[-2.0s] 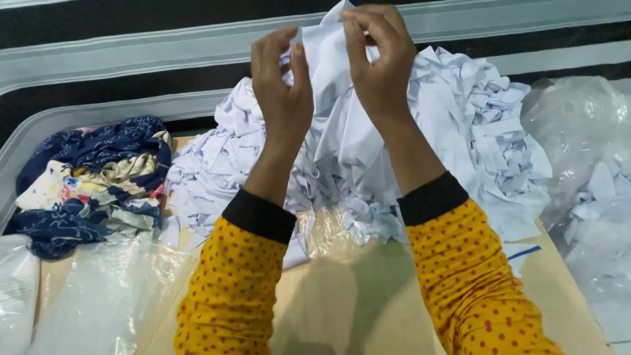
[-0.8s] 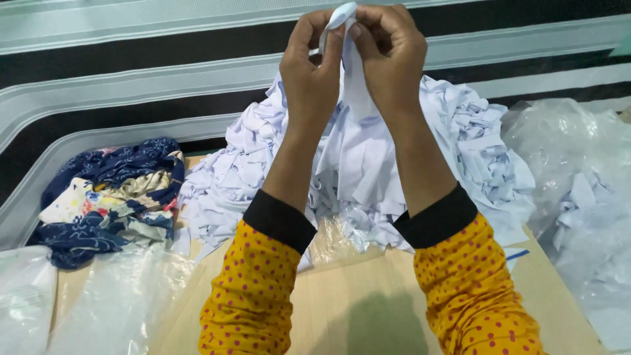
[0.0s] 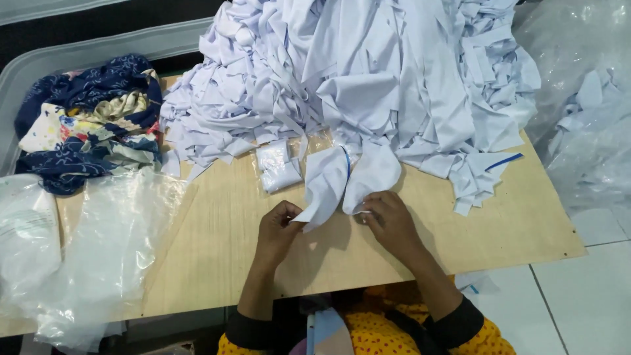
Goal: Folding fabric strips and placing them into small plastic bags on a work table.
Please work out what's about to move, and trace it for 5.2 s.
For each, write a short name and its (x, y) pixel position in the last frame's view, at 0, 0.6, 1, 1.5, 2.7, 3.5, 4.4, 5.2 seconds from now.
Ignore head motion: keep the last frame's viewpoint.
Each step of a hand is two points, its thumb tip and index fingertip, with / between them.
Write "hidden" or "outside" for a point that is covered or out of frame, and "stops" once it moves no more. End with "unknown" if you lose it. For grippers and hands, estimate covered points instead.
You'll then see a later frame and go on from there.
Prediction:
white fabric piece with blue edge: (323, 185) (325, 192) (340, 237) (333, 240) (337, 219) (366, 219) (397, 223) (330, 228)
small white fabric scrap: (373, 173) (398, 146) stops
left hand: (309, 218)/(305, 216) (317, 207)/(316, 226) (275, 206)/(285, 234) (278, 231)/(268, 230) (295, 254)/(287, 240) (289, 263)/(285, 247) (349, 277)/(326, 227) (298, 234)/(298, 238)
right hand: (364, 213)/(363, 212) (333, 228)/(335, 190) (381, 211)/(372, 194) (389, 184)/(389, 166) (311, 251)/(311, 252) (462, 211)/(462, 206) (510, 222)/(509, 205) (372, 233)/(376, 221)

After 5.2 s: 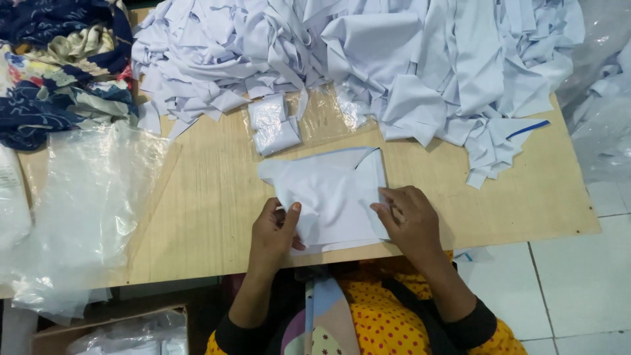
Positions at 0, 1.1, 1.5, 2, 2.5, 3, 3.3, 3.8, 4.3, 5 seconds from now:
white fabric piece with blue edge: (330, 197) (341, 198) (340, 198) (339, 199) (338, 201) (365, 194) (348, 191) (342, 195) (342, 197) (336, 195)
left hand: (295, 204)/(295, 208) (298, 229)/(307, 224) (294, 241)/(303, 239) (293, 229)/(293, 208) (299, 236)/(294, 216) (314, 231)/(310, 209) (314, 211)/(314, 201) (319, 209)/(309, 195) (321, 219)/(312, 204) (321, 215)/(314, 205)
right hand: (375, 204)/(380, 191) (397, 200)/(397, 189) (397, 197)/(404, 190) (401, 194)/(408, 192) (398, 193)/(403, 191) (428, 185)/(431, 183) (378, 194)/(382, 190) (391, 193)/(390, 186) (380, 209)/(385, 199) (362, 209)/(368, 206)

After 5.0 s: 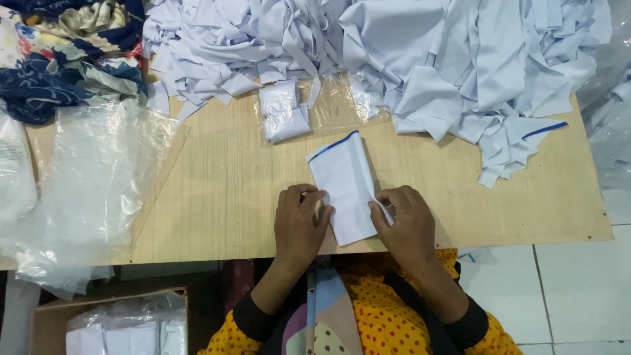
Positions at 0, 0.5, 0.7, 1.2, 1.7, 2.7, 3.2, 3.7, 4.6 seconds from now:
white fabric piece with blue edge: (346, 187) (331, 193) (335, 194) (334, 194) (331, 195) (356, 187) (356, 175) (356, 175) (354, 164)
left hand: (330, 206)/(323, 196) (326, 198)/(312, 182) (325, 200)/(312, 182) (328, 210)/(329, 210) (337, 211)/(337, 183) (334, 208)/(339, 201) (347, 203)/(345, 194) (348, 198)/(342, 176) (345, 164)/(333, 153)
right hand: (373, 202)/(378, 199) (349, 212)/(347, 207) (373, 202)/(366, 198) (363, 223)/(353, 222) (347, 222)/(351, 216) (371, 221)/(365, 218) (368, 200)/(377, 179) (359, 215)/(355, 198) (365, 171)/(371, 153)

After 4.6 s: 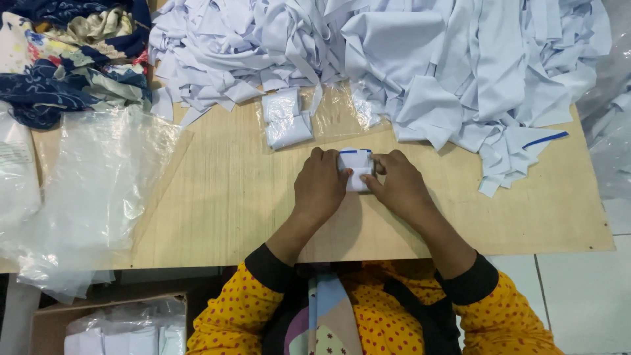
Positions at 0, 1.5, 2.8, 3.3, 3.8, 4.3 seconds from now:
white fabric piece with blue edge: (356, 170) (338, 122) (338, 118) (369, 92) (376, 92) (369, 122)
small clear plastic bag with folded fabric: (319, 114) (319, 114) (319, 114) (302, 104) (302, 123) (296, 121)
left hand: (347, 169)/(334, 158) (321, 115)/(330, 106) (338, 117)/(331, 103) (331, 112)/(330, 95) (351, 147)/(345, 140) (342, 127)/(341, 128)
right hand: (366, 176)/(372, 159) (338, 128)/(338, 110) (344, 121)/(347, 112) (377, 95)/(383, 82) (390, 92)/(396, 79) (375, 122)/(375, 108)

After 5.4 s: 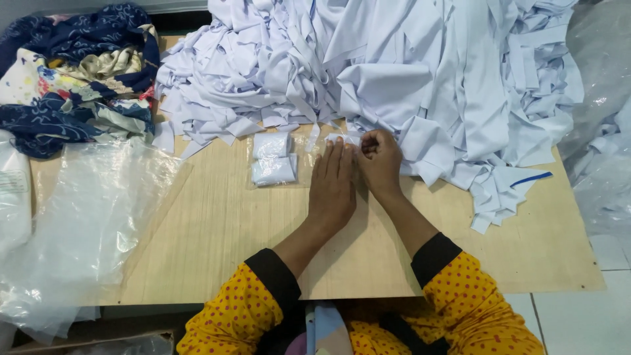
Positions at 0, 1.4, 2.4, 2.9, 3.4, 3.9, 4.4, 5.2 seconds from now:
white fabric piece with blue edge: (345, 143) (307, 141) (312, 136) stops
small clear plastic bag with folded fabric: (310, 161) (310, 158) (313, 155) (312, 154) (313, 154) (323, 152) stops
wide tapered white fabric piece: (386, 92) (386, 92) (386, 92) (386, 92) (386, 92) (386, 92) (381, 97) (385, 199)
left hand: (350, 178)/(350, 147) (336, 171)/(331, 137) (340, 170)/(329, 137) (321, 164)/(323, 131) (330, 157)/(310, 131) (338, 128)/(331, 123) (359, 111)/(353, 113) (304, 190)/(306, 187)
right hand: (357, 147)/(364, 141) (347, 158)/(350, 153) (367, 141)/(376, 113) (327, 167)/(323, 140) (332, 169)/(324, 139) (378, 124)/(377, 119) (389, 111)/(394, 109) (473, 164)/(461, 167)

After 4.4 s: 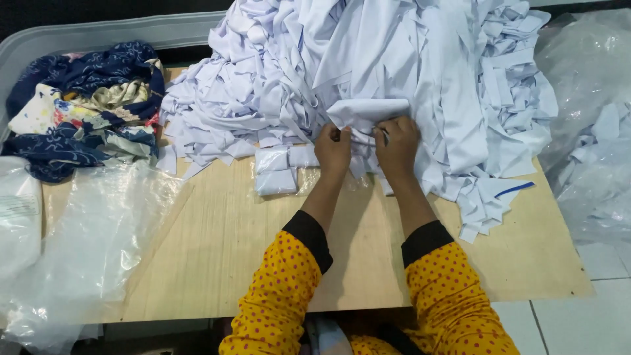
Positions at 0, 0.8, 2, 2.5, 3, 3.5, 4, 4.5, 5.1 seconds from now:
wide tapered white fabric piece: (368, 116) (368, 210) (335, 219) (325, 220) (319, 223) (326, 239) (329, 225) (337, 236) (335, 236)
irregular white fabric piece: hidden hidden (373, 210) (437, 194) (417, 194) (417, 194) (417, 194) (417, 194) (410, 218)
left hand: (349, 130)/(343, 131) (294, 204)/(296, 201) (266, 207)/(267, 205) (249, 216)/(254, 205) (250, 222)/(264, 213) (260, 216)/(259, 203) (301, 251)/(295, 235) (302, 284)/(302, 250) (307, 258)/(330, 248)
right hand: (376, 130)/(380, 127) (448, 175)/(438, 178) (414, 223)/(404, 216) (437, 196)/(454, 187) (386, 220)/(368, 210) (407, 238)/(390, 227) (370, 245)/(368, 235) (448, 229)/(442, 211) (408, 212)/(410, 201)

